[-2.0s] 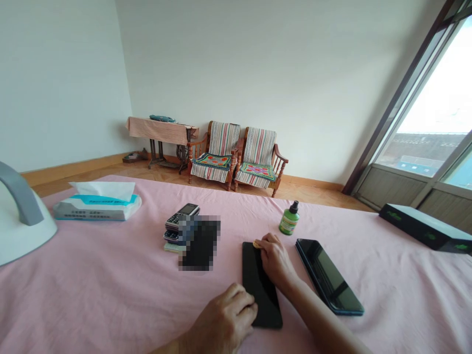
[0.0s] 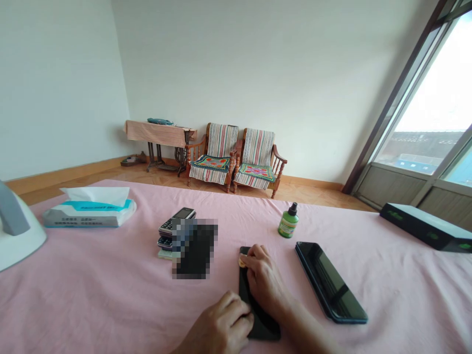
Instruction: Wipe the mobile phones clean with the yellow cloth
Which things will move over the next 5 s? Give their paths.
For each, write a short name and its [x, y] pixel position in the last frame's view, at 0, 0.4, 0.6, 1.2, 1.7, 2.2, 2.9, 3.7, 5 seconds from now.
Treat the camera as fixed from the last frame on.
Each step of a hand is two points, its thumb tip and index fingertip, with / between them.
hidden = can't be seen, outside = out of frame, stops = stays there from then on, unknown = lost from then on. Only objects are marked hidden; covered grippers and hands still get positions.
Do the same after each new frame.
small yellow cloth: [243, 262] [250, 254] [243, 252] [253, 250] [246, 250] [243, 253] [245, 283] [245, 312] [257, 255]
left hand: [247, 329]/[258, 324] [248, 331]/[259, 326] [247, 331]/[258, 324] [246, 330]/[261, 326] [245, 333]/[262, 324] [244, 337]/[260, 327] [241, 344]/[239, 286] [246, 345]/[240, 289] [249, 342]/[250, 282]
right hand: [254, 264]/[239, 268] [259, 257]/[246, 260] [254, 257]/[243, 261] [259, 254]/[247, 257] [257, 254]/[243, 256] [255, 259]/[240, 263] [259, 284]/[245, 294] [260, 315]/[240, 328] [266, 262]/[250, 260]

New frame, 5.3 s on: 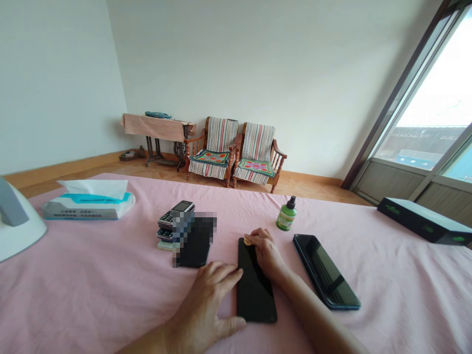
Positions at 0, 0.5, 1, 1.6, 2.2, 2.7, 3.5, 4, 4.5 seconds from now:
small yellow cloth: [248, 241] [255, 302] [260, 246] [267, 293] [259, 243] [260, 256] [246, 243] [249, 242] [250, 247]
left hand: [249, 327]/[247, 273] [243, 328]/[247, 272] [245, 328]/[248, 275] [244, 329]/[248, 276] [240, 330]/[246, 276] [241, 323]/[246, 275] [244, 329]/[248, 276] [244, 332]/[250, 275] [248, 332]/[251, 276]
right hand: [256, 243]/[241, 241] [266, 310]/[243, 305] [267, 248]/[253, 247] [275, 294]/[258, 295] [264, 244]/[252, 247] [268, 260]/[256, 265] [252, 245]/[244, 251] [251, 240]/[246, 251] [253, 249]/[248, 260]

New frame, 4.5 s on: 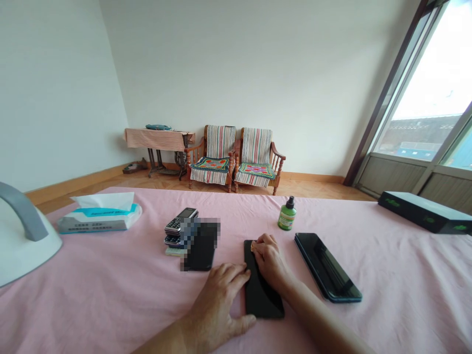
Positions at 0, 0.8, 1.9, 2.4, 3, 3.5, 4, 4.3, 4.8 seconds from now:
small yellow cloth: [253, 247] [254, 257] [251, 241] [245, 242] [244, 244] [245, 262] [243, 244] [243, 247] [244, 269]
right hand: [255, 249]/[251, 260] [257, 259]/[250, 265] [254, 244]/[248, 252] [249, 242]/[244, 251] [248, 242]/[242, 250] [251, 263]/[243, 271] [248, 243]/[240, 250] [248, 246]/[240, 254] [250, 268]/[241, 278]

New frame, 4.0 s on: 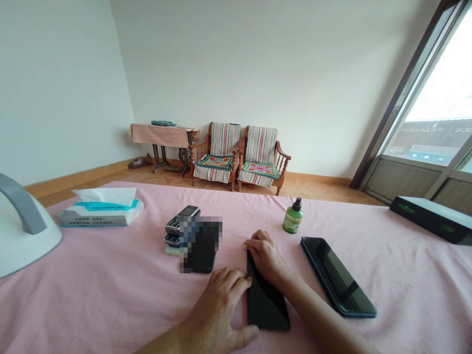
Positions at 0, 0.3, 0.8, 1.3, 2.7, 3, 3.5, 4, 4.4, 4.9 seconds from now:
small yellow cloth: [246, 246] [246, 250] [247, 274] [248, 303] [273, 331] [264, 335] [267, 336] [271, 334] [275, 333] [282, 334]
left hand: [256, 338]/[256, 286] [255, 339]/[257, 287] [249, 333]/[250, 280] [246, 323]/[250, 293] [261, 344]/[258, 276] [261, 343]/[258, 276] [259, 345]/[258, 276] [261, 352]/[258, 276] [261, 350]/[257, 275] [264, 343]/[258, 277]
right hand: [251, 245]/[243, 252] [251, 249]/[243, 257] [254, 272]/[244, 283] [259, 308]/[244, 314] [278, 330]/[270, 342] [269, 328]/[258, 340] [272, 329]/[260, 342] [275, 331]/[261, 342] [285, 334]/[267, 342] [291, 334]/[275, 346]

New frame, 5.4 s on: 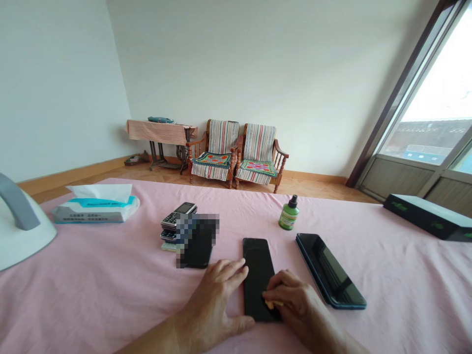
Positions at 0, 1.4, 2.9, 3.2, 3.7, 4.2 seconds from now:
small yellow cloth: [271, 304] [260, 312] [257, 275] [269, 300] [271, 313] [273, 314]
right hand: [279, 311]/[263, 319] [269, 314]/[252, 321] [266, 279]/[250, 277] [271, 300]/[258, 301] [279, 314]/[265, 323] [283, 315]/[268, 324]

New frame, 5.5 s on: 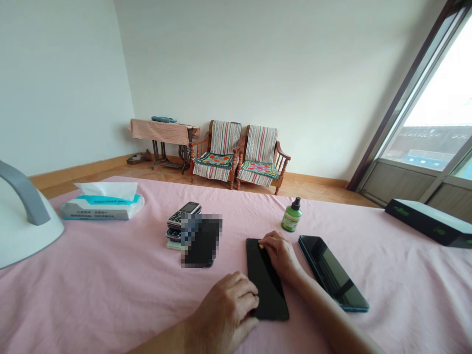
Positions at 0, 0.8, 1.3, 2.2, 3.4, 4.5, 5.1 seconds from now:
small yellow cloth: [262, 246] [264, 249] [266, 268] [261, 286] [252, 242] [282, 252] [254, 299]
left hand: [259, 325]/[266, 314] [255, 325]/[264, 315] [255, 326]/[262, 315] [256, 325]/[261, 317] [255, 320]/[264, 312] [257, 326]/[261, 316] [255, 327]/[254, 271]
right hand: [266, 244]/[257, 246] [268, 247]/[258, 248] [272, 269]/[259, 269] [267, 284]/[253, 284] [258, 241]/[248, 243] [254, 244]/[244, 247] [263, 299]/[246, 303]

